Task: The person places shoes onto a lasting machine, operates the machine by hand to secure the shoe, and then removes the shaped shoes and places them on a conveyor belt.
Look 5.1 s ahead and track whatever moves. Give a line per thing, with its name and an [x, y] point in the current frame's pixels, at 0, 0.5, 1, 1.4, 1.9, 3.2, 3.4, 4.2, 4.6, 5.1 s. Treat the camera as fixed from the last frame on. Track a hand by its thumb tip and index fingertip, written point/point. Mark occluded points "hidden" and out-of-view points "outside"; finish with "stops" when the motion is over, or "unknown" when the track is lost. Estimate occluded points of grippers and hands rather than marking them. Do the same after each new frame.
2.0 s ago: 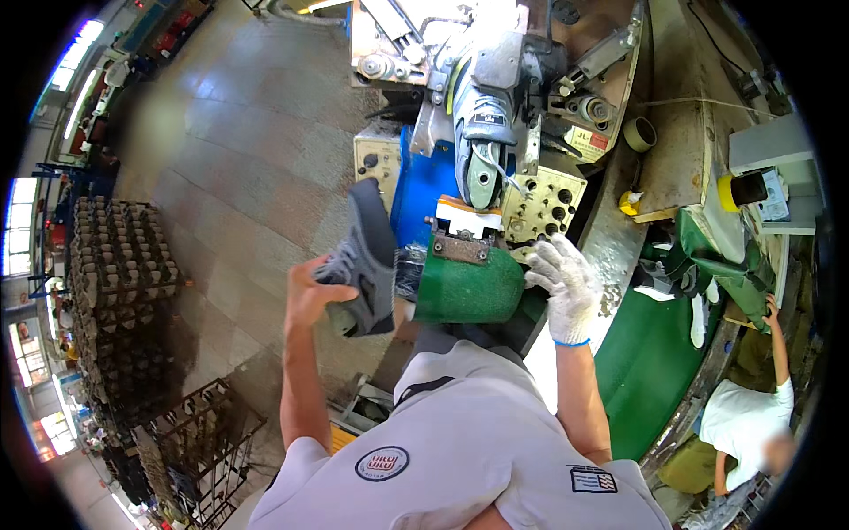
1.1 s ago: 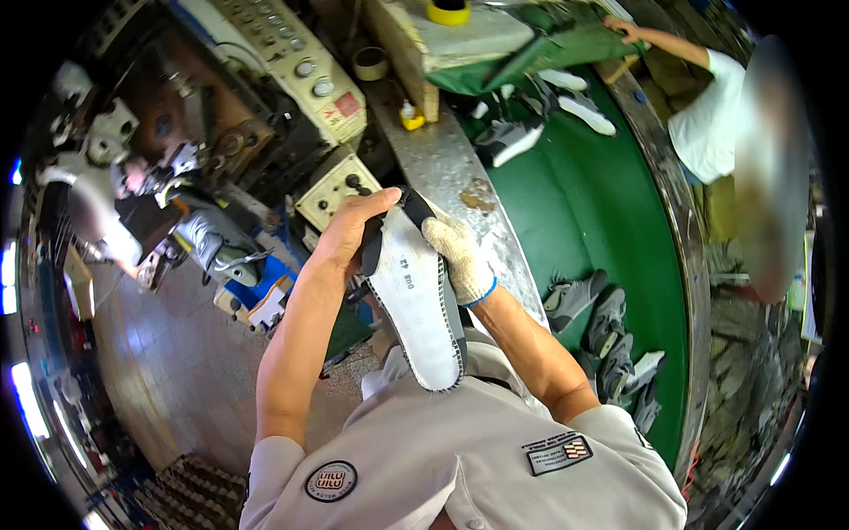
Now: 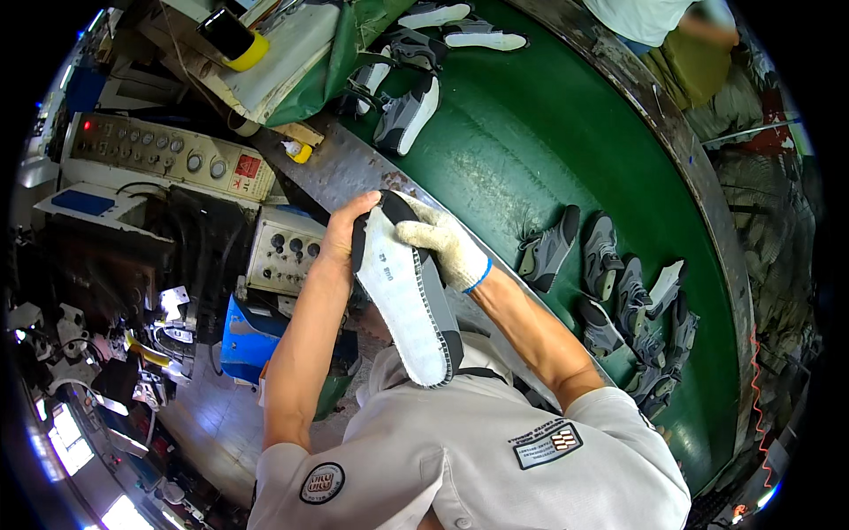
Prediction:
gray sneaker on a last: [407, 286] [418, 274] [528, 213] [513, 215] stops
gray sneaker on a last: [200, 352] [200, 352] [200, 352] [200, 352] [200, 352] [200, 352] [200, 352] [269, 376] [282, 374] [202, 448]
left hand: [373, 194]/[390, 197] [390, 189]/[403, 195] [309, 303]/[312, 297] [243, 411]/[243, 404] [324, 402]/[309, 392] [327, 398]/[315, 391] [327, 395]/[312, 387] [310, 345]/[308, 368] [320, 356]/[317, 359] [226, 447]/[231, 420]
right hand: [402, 227]/[385, 199] [416, 222]/[402, 192] [507, 180]/[527, 162] [452, 217]/[465, 205] [383, 282]/[370, 264] [379, 281]/[367, 268] [379, 284]/[367, 270] [370, 300]/[356, 283] [370, 291]/[361, 269] [197, 389]/[201, 379]

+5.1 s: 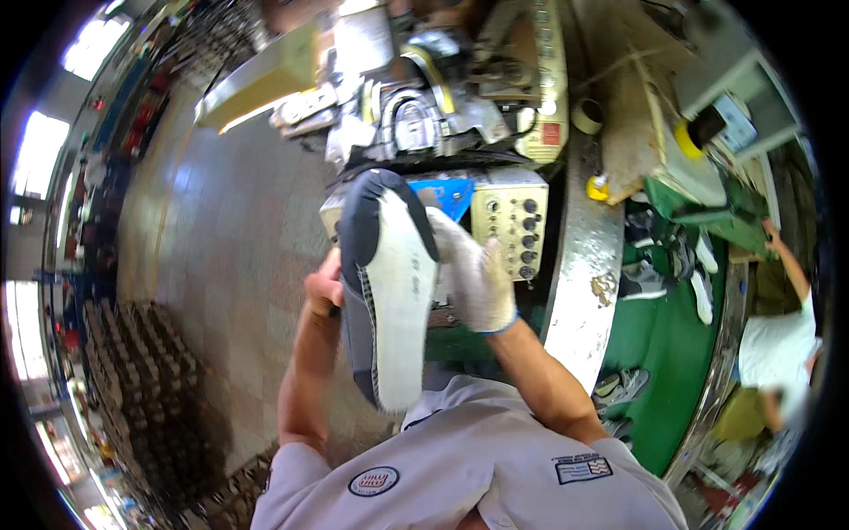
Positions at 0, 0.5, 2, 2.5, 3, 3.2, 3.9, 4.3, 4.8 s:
gray sneaker on a last: [389, 288] [585, 323] [627, 403] stops
gray sneaker on a last: [641, 281] [641, 281] [648, 296] [550, 265] [432, 194] [425, 174] [423, 169] [426, 174] [416, 173]
left hand: [357, 296]/[382, 274] [597, 294]/[596, 273] [551, 321]/[542, 326] [522, 212]/[517, 216] [390, 178]/[382, 166] [391, 163]/[378, 147] [392, 170]/[424, 173] [396, 176]/[428, 182] [389, 180]/[403, 192]
right hand: [485, 242]/[439, 216] [646, 313]/[622, 268] [645, 292]/[645, 297] [570, 256]/[550, 248] [462, 170]/[457, 165] [455, 150]/[448, 144] [454, 154]/[444, 157] [456, 160]/[441, 170] [462, 167]/[449, 176]

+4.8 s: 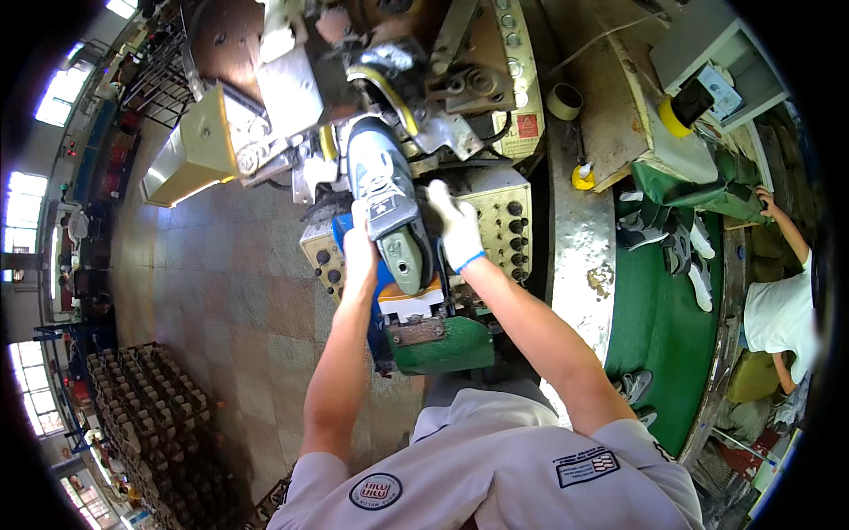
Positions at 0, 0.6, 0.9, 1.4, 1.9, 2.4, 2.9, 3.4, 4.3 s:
gray sneaker on a last: [387, 201] [392, 230] [379, 235] [399, 213] [379, 210] [380, 257] [381, 302] hidden hidden
gray sneaker on a last: [639, 229] [639, 229] [640, 236] [628, 292] [522, 296] [434, 256] [396, 207] stops
left hand: [361, 210]/[378, 218] [386, 229]/[355, 219] [373, 234]/[343, 221] [413, 224]/[380, 214] [395, 258]/[362, 230] [372, 234]/[378, 216] [356, 178]/[355, 172] [366, 214]/[396, 206] [372, 214]/[401, 208]
right hand: [435, 187]/[424, 196] [632, 281]/[626, 284] [639, 228]/[646, 251] [642, 307]/[624, 292] [548, 280]/[514, 281] [467, 234]/[452, 221] [426, 187]/[424, 168] [417, 183]/[411, 183] [423, 188]/[415, 198]

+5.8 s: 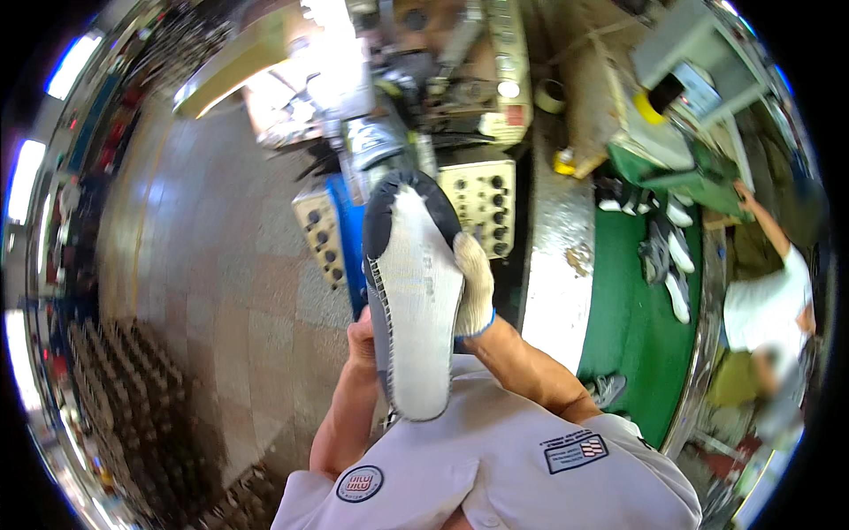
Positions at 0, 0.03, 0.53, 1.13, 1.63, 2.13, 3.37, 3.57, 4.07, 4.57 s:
gray sneaker on a last: [413, 291] [428, 284] [575, 306] [612, 309] [630, 323] [618, 324] [620, 365] stops
gray sneaker on a last: [375, 148] [375, 148] [375, 148] [375, 148] [375, 148] [375, 148] [375, 148] [370, 130] [381, 223] [365, 287]
gray sneaker on a last: [654, 252] [654, 252] [654, 252] [654, 252] [654, 252] [654, 252] [635, 271] [608, 276] [462, 213] [397, 168]
left hand: [381, 313]/[389, 290] [394, 305]/[399, 288] [592, 277]/[583, 257] [603, 323]/[619, 319] [622, 331]/[632, 336] [625, 320]/[618, 329] [392, 182]/[332, 160] [388, 162]/[347, 158] [362, 209]/[356, 193] [359, 140]/[358, 135]
right hand: [462, 236]/[422, 220] [475, 236]/[438, 221] [623, 299]/[605, 261] [675, 323]/[670, 296] [670, 336]/[669, 305] [661, 327]/[656, 315] [648, 267]/[646, 265] [633, 261]/[614, 264] [486, 195]/[474, 192] [423, 140]/[421, 133]

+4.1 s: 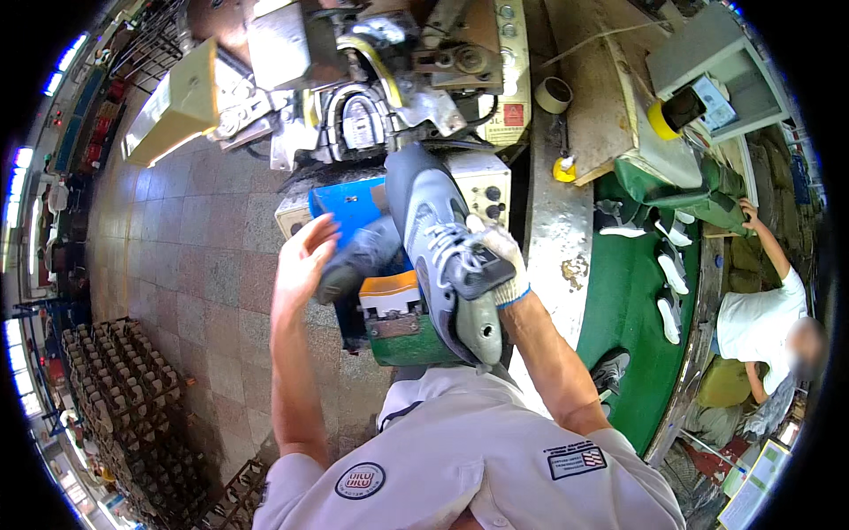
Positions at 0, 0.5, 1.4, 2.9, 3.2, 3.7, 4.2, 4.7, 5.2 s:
gray sneaker on a last: [358, 258] [346, 328] [346, 328] [346, 328] [371, 330] [357, 344] [463, 416] [665, 391] [643, 383]
gray sneaker on a last: [447, 252] [373, 199] [363, 180] [358, 196] [360, 183] stops
left hand: [336, 242]/[330, 220] [329, 163]/[328, 155] [335, 189]/[365, 181] [349, 226]/[353, 229] [393, 314]/[381, 306] [361, 340]/[351, 334] [393, 377]/[355, 334] [592, 319]/[590, 289] [600, 311]/[597, 310]
right hand: [474, 228]/[461, 222] [402, 165]/[399, 153] [390, 151]/[384, 150] [426, 168]/[415, 170] [499, 235]/[491, 224] [496, 265]/[480, 246] [468, 286]/[440, 230] [624, 349]/[618, 288] [633, 334]/[615, 313]

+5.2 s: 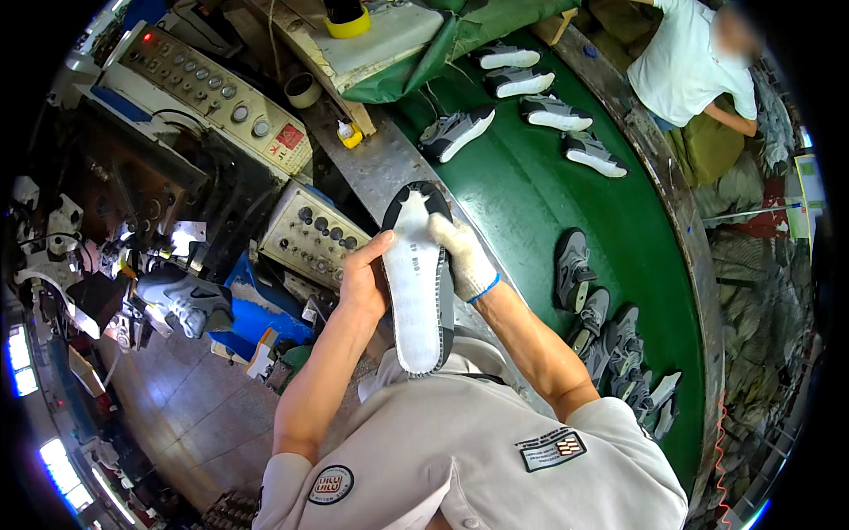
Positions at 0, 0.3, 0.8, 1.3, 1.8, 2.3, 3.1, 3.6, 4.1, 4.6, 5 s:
gray sneaker on a last: [418, 278] [431, 280] [425, 277] [426, 289] [431, 305] [428, 311] [435, 297] [461, 267] [535, 238] [536, 253] hidden
gray sneaker on a last: [594, 154] [594, 154] [594, 154] [594, 154] [594, 154] [594, 154] [594, 154] [594, 154] [594, 154] [599, 171] [504, 204]
left hand: [386, 233]/[404, 228] [404, 228]/[426, 231] [394, 233]/[410, 225] [409, 189]/[426, 207] [420, 223]/[422, 247] [420, 241]/[425, 252] [431, 190]/[443, 223] [428, 169]/[454, 208] [405, 278]/[405, 287] [404, 292]/[404, 301] [386, 224]/[389, 220]
right hand: [432, 221]/[416, 216] [492, 202]/[428, 212] [442, 240]/[423, 219] [446, 277]/[418, 211] [465, 286]/[421, 223] [447, 310]/[415, 228] [460, 277]/[426, 222] [497, 221]/[473, 201] [533, 216]/[550, 219] [600, 164]/[606, 174] [527, 202]/[501, 196]

